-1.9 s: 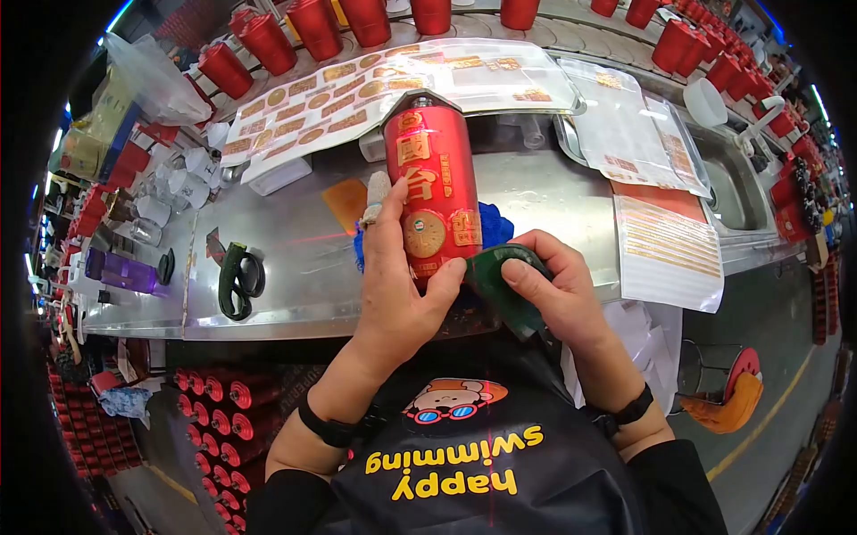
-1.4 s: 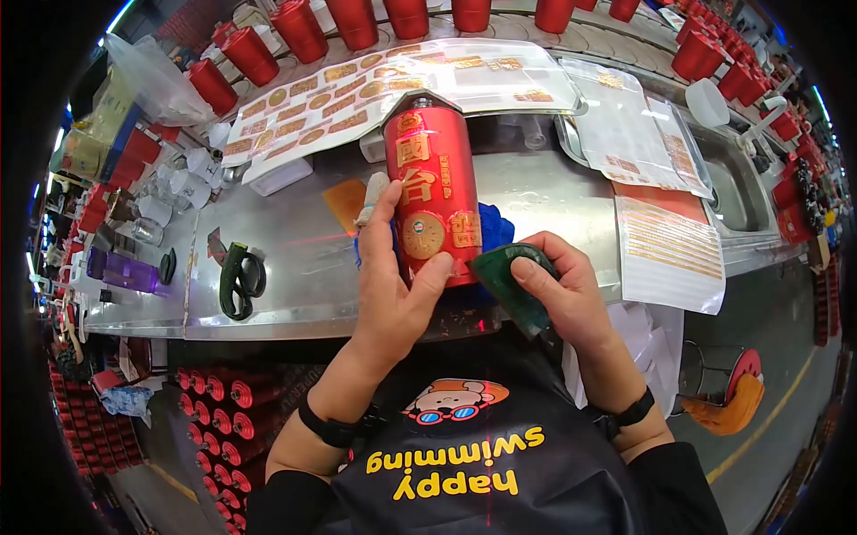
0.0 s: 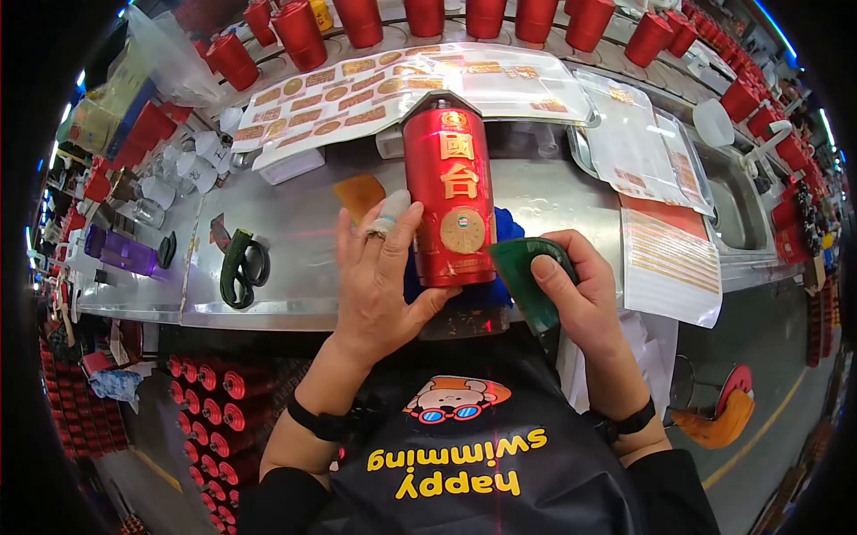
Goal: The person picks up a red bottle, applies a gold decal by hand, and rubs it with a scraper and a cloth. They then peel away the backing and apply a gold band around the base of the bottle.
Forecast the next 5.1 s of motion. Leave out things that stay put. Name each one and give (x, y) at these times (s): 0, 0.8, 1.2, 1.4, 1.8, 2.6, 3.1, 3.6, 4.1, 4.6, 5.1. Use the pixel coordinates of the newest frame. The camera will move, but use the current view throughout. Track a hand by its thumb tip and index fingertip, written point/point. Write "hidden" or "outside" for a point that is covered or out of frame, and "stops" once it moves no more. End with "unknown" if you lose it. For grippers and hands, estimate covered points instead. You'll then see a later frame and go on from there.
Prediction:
green plastic scraper: (530, 278) (471, 315) (514, 299) (515, 299) (511, 294) (519, 292) (526, 258) (499, 241) (496, 233) (513, 236) (512, 237)
left hand: (452, 288)/(413, 205) (431, 285)/(413, 224) (432, 270)/(432, 246) (430, 271)/(434, 259) (414, 265)/(406, 245) (433, 259)/(400, 205) (438, 295)/(446, 261) (431, 304)/(426, 264) (438, 306)/(422, 264) stops
right hand: (534, 261)/(527, 251) (486, 304)/(465, 279) (522, 288)/(508, 258) (523, 285)/(509, 255) (519, 281)/(505, 255) (524, 279)/(517, 247) (514, 266)/(526, 238) (497, 217)/(505, 196) (493, 212)/(492, 205) (514, 219)/(511, 206) (514, 222)/(513, 206)

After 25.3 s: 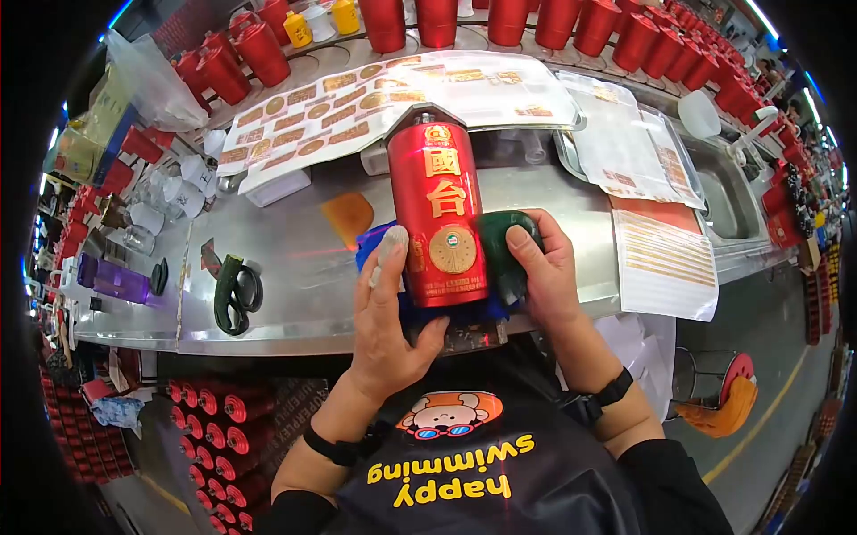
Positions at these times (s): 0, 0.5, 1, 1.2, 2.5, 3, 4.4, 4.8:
green plastic scraper: (508, 250) (480, 267) (479, 232) (486, 306) (491, 271) (507, 254) (518, 250) (509, 256)
left hand: (437, 316)/(398, 247) (448, 306)/(390, 225) (457, 307)/(390, 221) (459, 307)/(390, 221) (448, 302)/(391, 226) (442, 309)/(465, 282) (452, 302)/(400, 236) (452, 302)/(392, 234)
right hand: (509, 232)/(504, 221) (496, 310)/(478, 282) (475, 270)/(471, 237) (492, 307)/(473, 278) (484, 295)/(480, 275) (503, 240)/(504, 236) (508, 236)/(512, 227) (511, 232)/(510, 229)

